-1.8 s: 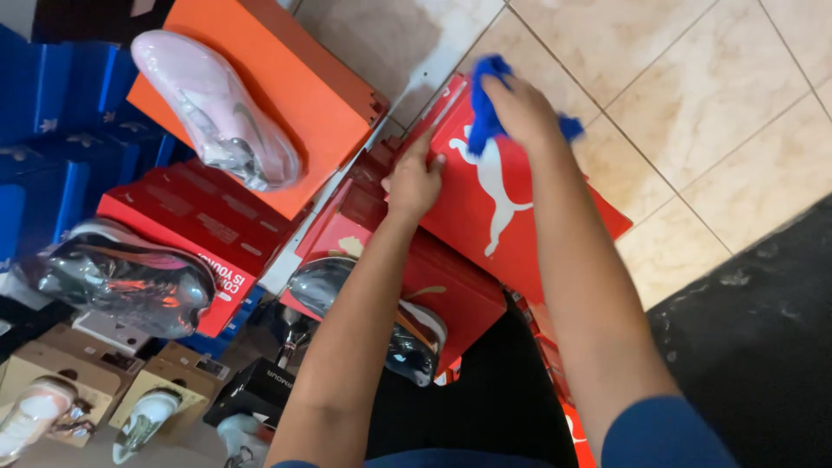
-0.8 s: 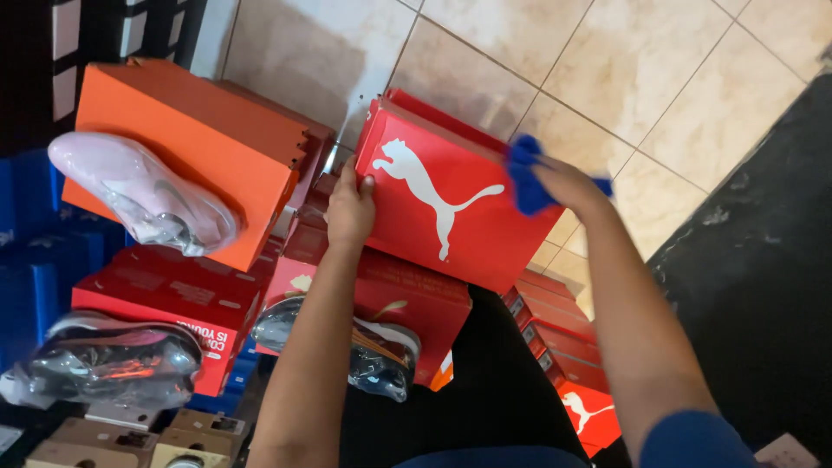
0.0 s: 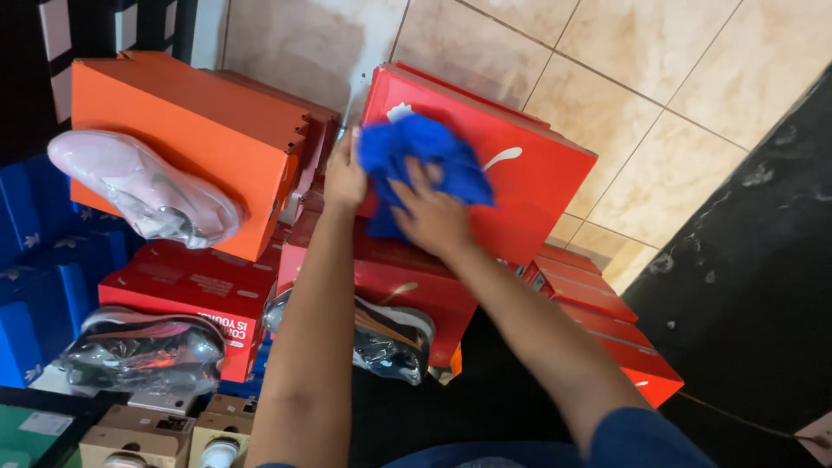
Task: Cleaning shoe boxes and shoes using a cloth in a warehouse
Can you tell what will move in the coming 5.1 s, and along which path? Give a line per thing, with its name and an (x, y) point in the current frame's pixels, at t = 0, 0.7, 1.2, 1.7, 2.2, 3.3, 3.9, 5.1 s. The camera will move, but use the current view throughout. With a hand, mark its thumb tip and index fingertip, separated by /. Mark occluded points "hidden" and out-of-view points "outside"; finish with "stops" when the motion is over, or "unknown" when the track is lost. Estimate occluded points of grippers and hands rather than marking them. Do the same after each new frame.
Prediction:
blue cleaning cloth: (419, 166) (439, 178) (453, 145) (536, 155) (541, 190) (459, 218) (522, 209) (421, 160)
red Puma shoe box with white logo: (474, 166) (473, 172) (477, 162) (460, 161) (468, 165) (480, 130) (483, 113) (478, 141)
left hand: (357, 140)/(358, 129) (360, 129)/(355, 120) (380, 133)/(363, 130) (380, 130)/(360, 132) (384, 127)/(363, 130) (384, 101)/(364, 112) (386, 96)/(370, 112) (480, 204)/(479, 153)
right hand: (400, 211)/(395, 180) (410, 212)/(408, 187) (411, 191)/(409, 153) (469, 184)/(482, 147) (542, 177)/(575, 171) (514, 212)/(498, 195) (415, 231)/(399, 220) (530, 179)/(601, 149)

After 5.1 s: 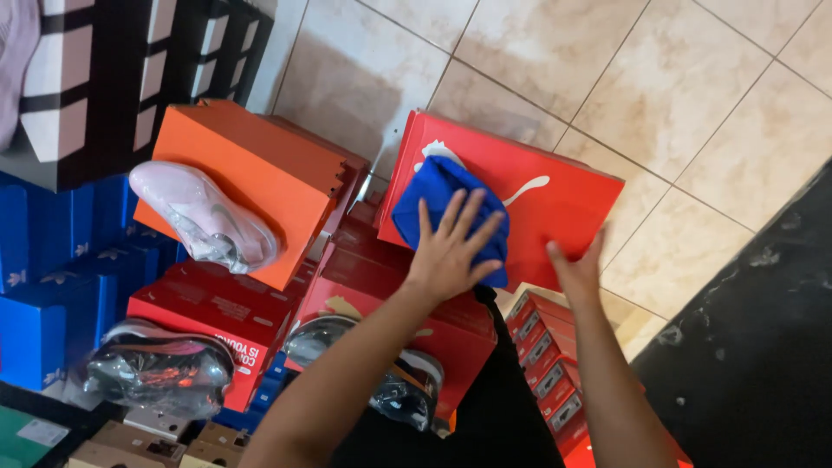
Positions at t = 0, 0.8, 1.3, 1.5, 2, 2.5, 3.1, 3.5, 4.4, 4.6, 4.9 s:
blue cleaning cloth: (449, 214) (394, 204) (388, 198) (482, 71) (511, 52) (534, 55) (518, 35) (659, 111) (493, 254) (314, 375) (376, 228)
red Puma shoe box with white logo: (501, 202) (501, 203) (516, 214) (530, 165) (522, 160) (521, 158) (524, 154) (512, 151) (511, 172) (481, 223) (491, 207)
left hand: (498, 259)/(501, 214) (397, 190)/(381, 198) (361, 156)/(374, 192) (494, 105)/(459, 77) (558, 89)/(554, 47) (562, 91)/(561, 51) (558, 74)/(555, 35) (642, 165)/(661, 126) (466, 282)/(486, 243) (291, 294)/(328, 317) (403, 203)/(372, 159)
right hand: (546, 240)/(613, 219) (538, 236)/(590, 214) (715, 230)/(675, 206) (657, 195)/(652, 150) (603, 197)/(629, 164) (600, 197)/(623, 167) (607, 198)/(630, 170) (600, 195)/(626, 164) (665, 216)/(651, 183) (658, 254)/(618, 230) (553, 243)/(571, 231)

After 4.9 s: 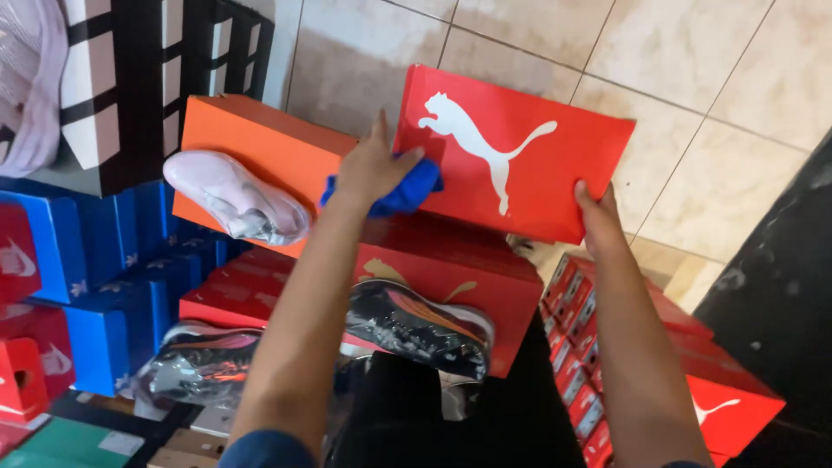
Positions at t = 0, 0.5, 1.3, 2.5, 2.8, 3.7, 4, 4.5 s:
blue cleaning cloth: (397, 189) (425, 193) (628, 243) (650, 281) (657, 363) outside outside outside
red Puma shoe box with white logo: (510, 153) (519, 161) (704, 234) (663, 254) stops
left hand: (419, 156)/(382, 121) (449, 156)/(428, 159) (642, 216)/(629, 212) (649, 260)/(632, 259) (640, 366)/(626, 338) outside outside outside
right hand: (580, 182)/(598, 169) (594, 182)/(604, 166) (765, 255)/(740, 247) (655, 260)/(659, 252) (679, 403)/(664, 338) outside outside outside

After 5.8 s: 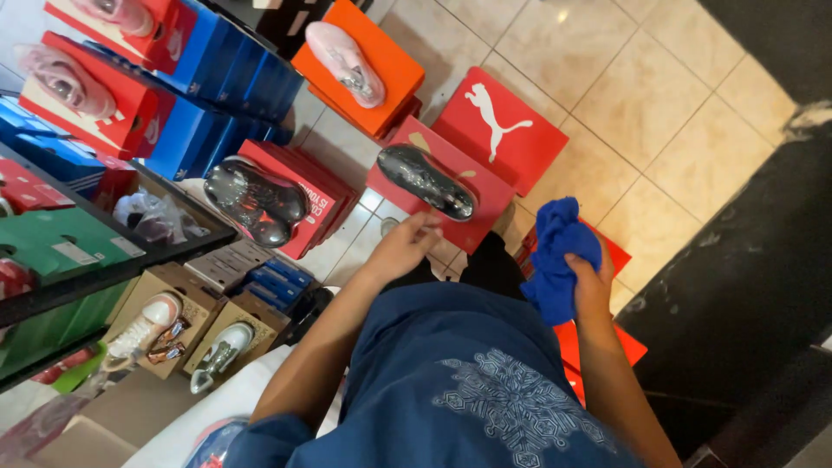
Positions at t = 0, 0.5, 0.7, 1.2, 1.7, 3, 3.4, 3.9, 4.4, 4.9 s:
blue cleaning cloth: (562, 257) (573, 233) (518, 205) (477, 221) (566, 298) (673, 363) (640, 381) (633, 375) (661, 398) (645, 360)
black sneaker wrapped in plastic: (426, 182) (426, 182) (431, 184) (438, 186) (581, 266) (621, 353) (696, 355) (763, 335) (680, 391) (718, 288)
left hand: (437, 239)/(440, 224) (436, 200)/(417, 197) (431, 182)/(405, 197) (442, 180)/(421, 169) (596, 256)/(582, 231) (578, 354)/(603, 341) (655, 341)/(693, 320) (707, 340)/(736, 293) (665, 371)/(701, 351) (657, 294)/(679, 246)
right hand: (564, 256)/(576, 236) (572, 224)/(574, 205) (515, 195)/(520, 176) (476, 207)/(482, 193) (561, 303)/(588, 290) (602, 357)/(692, 360) (631, 371)/(644, 376) (576, 390)/(641, 369) (663, 393)/(682, 377) (570, 358)/(678, 365)

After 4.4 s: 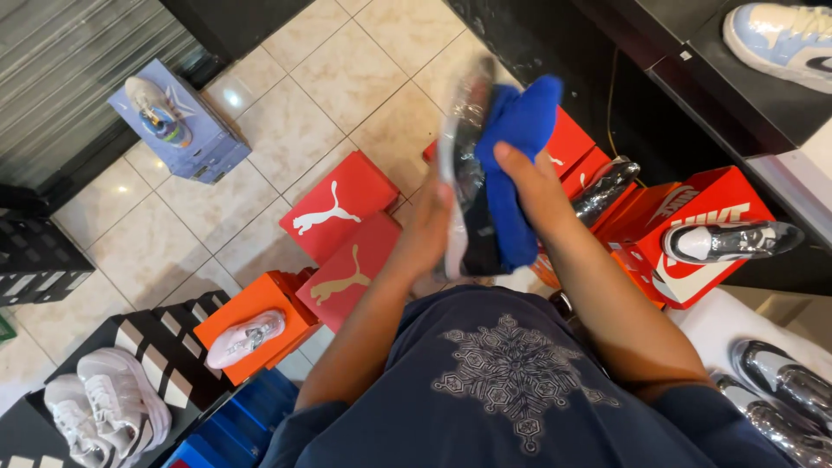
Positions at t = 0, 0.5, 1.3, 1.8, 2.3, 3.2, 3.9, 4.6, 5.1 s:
blue cleaning cloth: (516, 156) (435, 196) (509, 212) (445, 159) (502, 175) (475, 118) (529, 217) (582, 171) (583, 155)
black sneaker wrapped in plastic: (468, 169) (389, 130) (411, 148) (435, 140) (441, 185) (449, 214) (584, 185) (569, 143) (556, 125)
left hand: (445, 182)/(447, 141) (383, 179)/(363, 147) (378, 168)/(418, 159) (429, 191)/(421, 154) (401, 182)/(438, 185) (421, 206)/(421, 174) (565, 178)/(576, 134) (572, 154)/(563, 120) (536, 129)/(528, 119)
right hand: (505, 159)/(504, 133) (428, 253)/(441, 172) (534, 230)/(483, 198) (441, 198)/(487, 117) (502, 196)/(520, 159) (468, 153)/(467, 95) (575, 185)/(562, 175) (586, 169)/(585, 167) (593, 158)/(593, 151)

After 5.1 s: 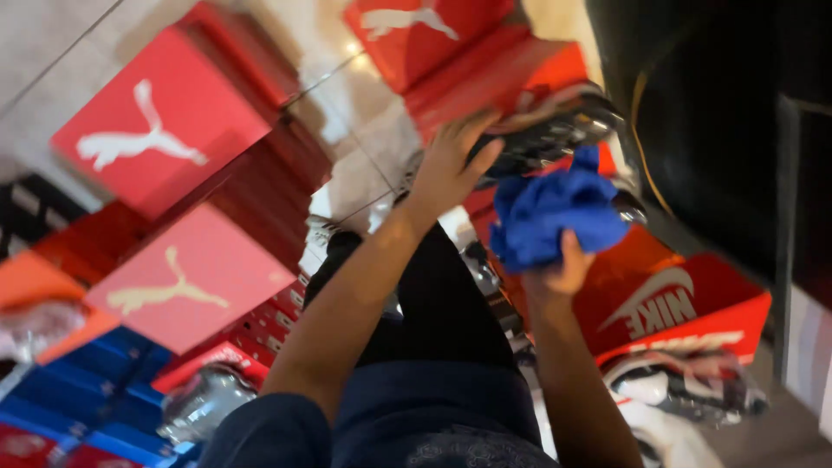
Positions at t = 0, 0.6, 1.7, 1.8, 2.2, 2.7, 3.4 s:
blue cleaning cloth: (556, 214) (142, 287) (116, 253) (136, 233) (124, 249) (193, 182) (219, 232)
black sneaker wrapped in plastic: (539, 137) (506, 146) stops
left hand: (497, 152)/(493, 114) (130, 317)/(124, 321) (141, 295)/(149, 309) (147, 294)/(152, 305) (152, 294)/(160, 305) (143, 296)/(154, 306) (110, 319)/(129, 298)
right hand: (566, 234)/(576, 211) (197, 312)/(152, 276) (122, 272)/(111, 251) (153, 254)/(132, 233) (137, 271)/(127, 250) (219, 213)/(196, 190) (240, 278)/(211, 243)

